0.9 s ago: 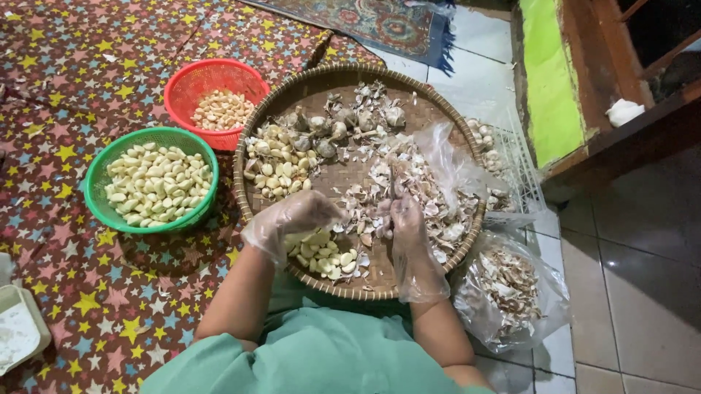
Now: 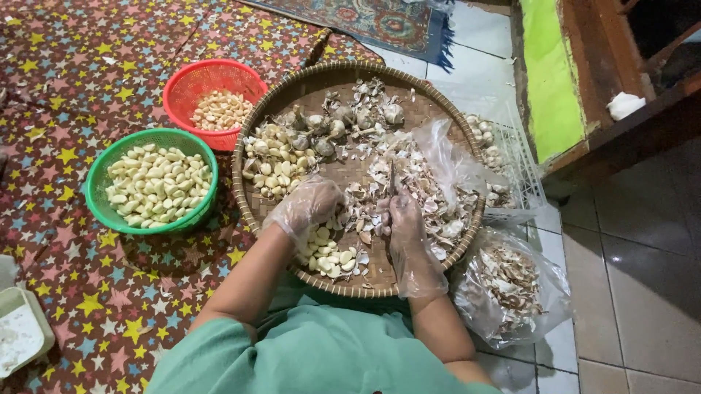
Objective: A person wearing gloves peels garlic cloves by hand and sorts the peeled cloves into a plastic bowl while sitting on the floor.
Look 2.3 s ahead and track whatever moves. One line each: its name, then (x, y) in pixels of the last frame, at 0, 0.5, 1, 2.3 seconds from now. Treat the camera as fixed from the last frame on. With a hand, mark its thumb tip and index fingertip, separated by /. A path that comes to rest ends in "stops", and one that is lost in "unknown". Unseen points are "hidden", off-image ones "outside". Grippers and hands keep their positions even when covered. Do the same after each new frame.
small paring knife: (392, 184) (391, 182) (372, 192) (366, 198)
left hand: (327, 198)/(340, 204) (360, 193)/(367, 188) (363, 186)/(365, 181) (365, 196)/(370, 195)
right hand: (395, 193)/(394, 187) (394, 192)/(391, 186) (377, 202)/(375, 188) (372, 203)/(371, 208)

